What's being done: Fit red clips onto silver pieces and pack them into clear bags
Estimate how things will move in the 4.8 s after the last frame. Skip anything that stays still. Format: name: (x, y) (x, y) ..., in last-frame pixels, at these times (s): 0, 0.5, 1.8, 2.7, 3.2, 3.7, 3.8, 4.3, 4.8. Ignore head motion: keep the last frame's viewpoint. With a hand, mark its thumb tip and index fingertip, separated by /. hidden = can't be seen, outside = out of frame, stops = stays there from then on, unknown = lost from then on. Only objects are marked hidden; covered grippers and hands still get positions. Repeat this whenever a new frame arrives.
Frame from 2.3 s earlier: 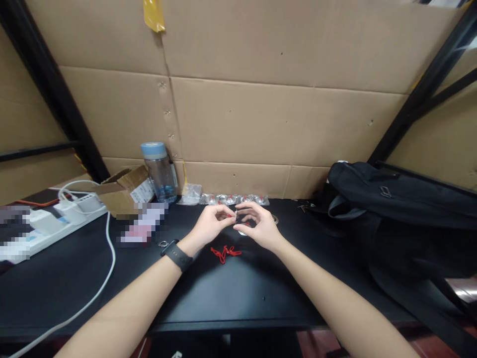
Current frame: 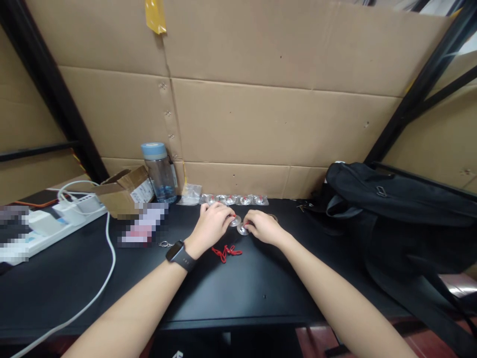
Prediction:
round silver disc: (235, 221) (228, 204) (237, 212) (255, 203) (257, 223) (249, 229) (247, 227) (242, 223) (238, 223)
round silver disc: (243, 229) (247, 204) (239, 212) (256, 205) (257, 224) (249, 230) (247, 228) (242, 224) (238, 224)
red clip: (233, 217) (226, 202) hidden hidden hidden hidden hidden hidden hidden
left hand: (234, 217)/(234, 219) (226, 203)/(225, 203) (234, 212)/(235, 212) (238, 237)/(244, 232) (240, 240)/(246, 234) (240, 244)/(246, 236) (239, 244)/(246, 236) (239, 243)/(246, 237) (229, 236)/(243, 238)
right hand: (248, 223)/(246, 226) (253, 203)/(254, 206) (240, 218)/(239, 203) (255, 206)/(254, 194) (256, 233)/(250, 225) (251, 235)/(245, 230) (248, 233)/(243, 228) (242, 225)/(246, 223) (240, 220)/(244, 215)

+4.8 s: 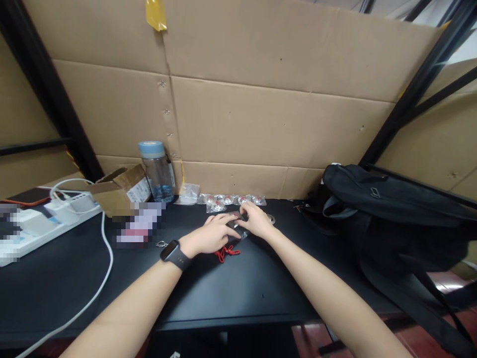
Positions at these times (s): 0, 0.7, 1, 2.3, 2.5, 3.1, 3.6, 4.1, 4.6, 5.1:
round silver disc: (236, 223) (235, 210) (234, 219) (232, 207) (236, 206) stops
round silver disc: (236, 224) (235, 211) (234, 220) (232, 208) (236, 207) (236, 207) (236, 207) (236, 207) hidden hidden
small clear plastic bag: (236, 225) (235, 212) (234, 219) (232, 206) (237, 206) stops
round silver disc: hidden hidden hidden hidden hidden (268, 219) (267, 219) (264, 209) (245, 216) (243, 217)
red clip: hidden (235, 252) (235, 252) (235, 252) (235, 252) (235, 252) (235, 252) (239, 250) (238, 215) (241, 217)
left hand: (227, 236)/(241, 238) (228, 219)/(227, 222) (225, 221)/(228, 214) (217, 215)/(221, 217) (198, 209)/(201, 203) (203, 216)/(200, 206) (237, 243)/(238, 242) (241, 250)/(238, 250) (241, 218)/(242, 215) (242, 217)/(242, 218)
right hand: (239, 219)/(243, 215) (247, 219)/(247, 220) (249, 223)/(244, 208) (243, 207)/(241, 201) (244, 207)/(243, 201) (271, 223)/(268, 211) (270, 223)/(265, 217) (264, 216)/(263, 206) (250, 226)/(249, 208) (248, 228)/(248, 210)

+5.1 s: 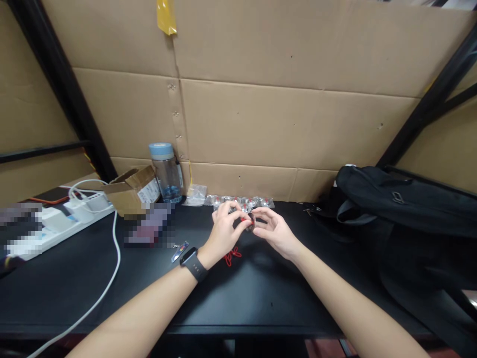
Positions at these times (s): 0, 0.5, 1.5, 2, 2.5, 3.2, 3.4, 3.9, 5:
round silver disc: (251, 221) (253, 221) (256, 232) (257, 236) stops
round silver disc: hidden hidden hidden (276, 220) (275, 223) (271, 213) (260, 210) (249, 217) (252, 219)
red clip: (248, 220) (251, 221) (257, 229) (259, 234) stops
red clip: hidden hidden hidden hidden (242, 260) (246, 229) (244, 219) (247, 218) (251, 219)
left hand: (249, 221)/(249, 221) (251, 223)/(250, 224) (246, 238)/(252, 233) (239, 259)/(240, 249) (242, 264)/(242, 258) (248, 231)/(249, 232) (245, 221)/(245, 222) (247, 219)/(247, 220) (248, 221)/(249, 222)
right hand: (256, 233)/(256, 213) (255, 226)/(254, 223) (259, 227)/(258, 230) (271, 223)/(270, 220) (276, 226)/(271, 220) (271, 219)/(268, 211) (262, 217)/(262, 209) (250, 229)/(253, 215) (254, 222)/(251, 227)

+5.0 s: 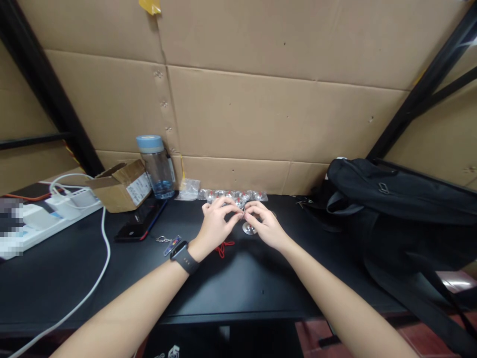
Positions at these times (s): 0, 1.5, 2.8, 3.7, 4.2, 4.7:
round silver disc: (244, 212) (261, 212) (248, 216) (251, 215) (247, 208) (252, 211)
red clip: (243, 212) (260, 213) (250, 217) (251, 211) (246, 211) (247, 211)
left hand: (241, 214)/(242, 215) (230, 213)/(230, 215) (247, 223)/(245, 212) (248, 221)/(250, 213) (246, 213)/(248, 209) (252, 221)/(253, 210)
right hand: (246, 215)/(244, 220) (265, 214)/(257, 214) (248, 222)/(248, 218) (251, 218)/(255, 206) (251, 215)/(247, 212) (256, 215)/(253, 218)

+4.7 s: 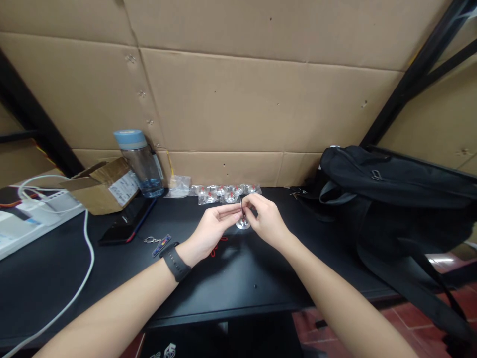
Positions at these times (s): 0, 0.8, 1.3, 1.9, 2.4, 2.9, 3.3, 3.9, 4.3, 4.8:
round silver disc: (243, 206) (239, 206) (240, 208) (238, 209) (232, 213) (228, 220) (220, 223) stops
small clear plastic bag: hidden hidden hidden hidden hidden hidden hidden hidden (171, 187) (216, 199)
red clip: (238, 206) (240, 206) (240, 209) (238, 209) (227, 208) (227, 216) (218, 221) stops
left hand: (242, 216)/(244, 205) (242, 218)/(243, 205) (242, 217)/(245, 207) (237, 211)/(236, 214) (226, 209)/(228, 212) (225, 211)/(227, 215) (222, 216)/(220, 220) (176, 198)/(179, 196) (171, 190)/(173, 193) (219, 208)/(227, 205)
right hand: (247, 209)/(243, 212) (241, 208)/(244, 209) (243, 210)/(244, 210) (237, 213)/(245, 211) (234, 222)/(233, 205) (228, 227)/(229, 216) (242, 215)/(238, 208) (250, 210)/(248, 210) (249, 211)/(247, 209) (244, 219)/(239, 222)

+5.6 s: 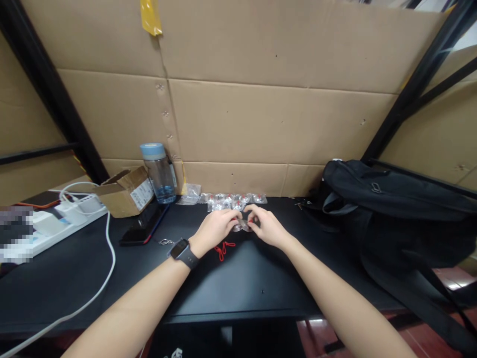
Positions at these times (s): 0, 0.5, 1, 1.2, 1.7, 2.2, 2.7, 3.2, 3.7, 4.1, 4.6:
round silver disc: (250, 220) (244, 209) (242, 216) (242, 216) (255, 209) (265, 217) (258, 225) (254, 227) (249, 224) (243, 223) (238, 221)
round silver disc: (241, 222) (240, 209) (241, 216) (241, 216) (255, 207) (265, 216) (258, 224) (254, 226) (249, 223) (243, 222) (238, 220)
small clear plastic bag: hidden hidden hidden hidden (225, 212) (243, 220) (243, 219) (241, 220) (241, 220) (241, 225) (240, 228)
red clip: (250, 225) hidden hidden hidden (247, 213) (262, 216) (257, 224) (253, 225) (249, 224) hidden hidden
left hand: (236, 221)/(240, 221) (238, 213)/(237, 211) (239, 215)/(238, 212) (239, 215)/(237, 212) (218, 222)/(225, 217) (243, 243)/(251, 236) (244, 245)/(252, 234) (242, 248)/(251, 238) (242, 248)/(253, 238) (234, 240)/(246, 239) (230, 233)/(238, 241)
right hand: (252, 223)/(246, 213) (247, 215)/(251, 209) (245, 216)/(241, 207) (244, 222)/(241, 208) (251, 217)/(252, 204) (260, 230)/(257, 218) (257, 236)/(255, 227) (250, 234)/(253, 226) (250, 227)/(255, 217) (245, 228)/(249, 220) (244, 226)/(244, 216)

